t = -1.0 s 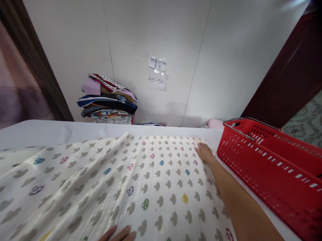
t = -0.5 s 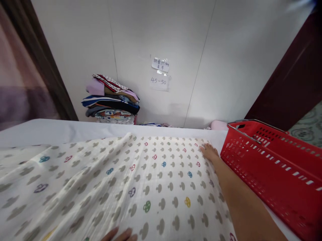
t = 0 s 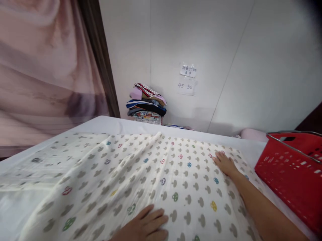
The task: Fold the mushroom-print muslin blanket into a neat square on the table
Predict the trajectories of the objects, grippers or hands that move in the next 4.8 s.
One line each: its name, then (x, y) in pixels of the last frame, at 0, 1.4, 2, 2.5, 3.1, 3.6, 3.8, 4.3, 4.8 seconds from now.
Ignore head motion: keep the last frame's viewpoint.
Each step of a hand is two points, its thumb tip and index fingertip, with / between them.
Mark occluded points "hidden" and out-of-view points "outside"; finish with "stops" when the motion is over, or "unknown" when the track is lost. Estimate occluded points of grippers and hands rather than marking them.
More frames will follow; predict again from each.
mushroom-print muslin blanket: (153, 187) (159, 198) (202, 210) (198, 220) (191, 223) (185, 217) (186, 213) (187, 219) (183, 233)
right hand: (217, 157)/(218, 152) (180, 199)/(177, 185) (178, 197)/(178, 184) (178, 193)/(176, 179) (150, 195)/(146, 195) (146, 191)/(143, 190) (146, 192)/(141, 190) (153, 189)/(145, 188) (153, 184)/(146, 186)

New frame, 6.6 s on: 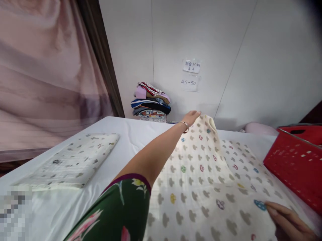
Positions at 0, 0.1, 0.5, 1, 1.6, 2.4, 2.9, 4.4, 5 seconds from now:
mushroom-print muslin blanket: (209, 184) (213, 188) (216, 199) (235, 211) (229, 203) (221, 191) (220, 193) (219, 192) (231, 204)
left hand: (198, 113)/(197, 114) (194, 122)/(193, 124) (175, 222)/(180, 206) outside outside outside outside outside outside

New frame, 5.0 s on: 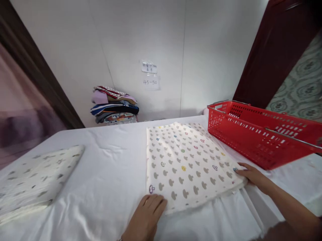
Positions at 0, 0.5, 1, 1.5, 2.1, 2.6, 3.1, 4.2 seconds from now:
mushroom-print muslin blanket: (187, 161) (188, 156) (170, 165) (149, 77) (148, 155) (146, 162) (145, 164) (141, 168)
left hand: (148, 221)/(168, 204) (146, 188)/(153, 180) (114, 135)/(115, 134) (59, 26)/(70, 28) (93, 197)/(99, 188) (117, 213)/(124, 193) (182, 182)/(184, 177) (153, 224)/(143, 227)
right hand: (234, 169)/(235, 164) (238, 161)/(235, 152) (213, 137)/(210, 135) (215, 72)/(215, 66) (195, 165)/(193, 164) (192, 169)/(191, 169) (185, 171)/(185, 169) unknown

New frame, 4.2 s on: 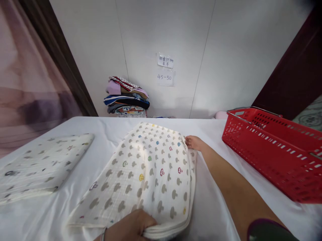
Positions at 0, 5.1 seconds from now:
mushroom-print muslin blanket: (146, 173) (164, 81)

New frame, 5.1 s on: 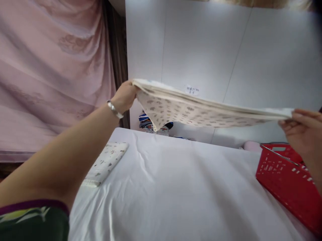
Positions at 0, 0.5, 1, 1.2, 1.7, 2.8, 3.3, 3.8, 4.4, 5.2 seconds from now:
mushroom-print muslin blanket: (196, 109) (180, 164) (175, 177) (176, 178) (176, 180) (176, 177) stops
right hand: (289, 118)/(297, 114) (241, 205)/(242, 201) (242, 231)/(240, 225) (240, 232)/(238, 224) (245, 238)/(238, 224) (194, 214)/(188, 211) (195, 214)/(186, 212) (193, 215)/(184, 212) (192, 216)/(190, 220) (194, 209)/(188, 210)

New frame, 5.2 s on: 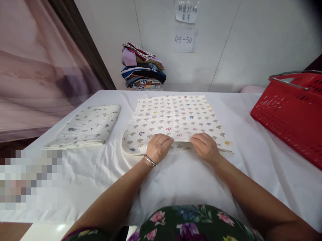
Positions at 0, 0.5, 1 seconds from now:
left hand: (171, 144)/(174, 144) (172, 149)/(173, 151) (172, 154)/(175, 151)
right hand: (194, 144)/(189, 145) (192, 149)/(187, 152) (193, 151)/(187, 153)

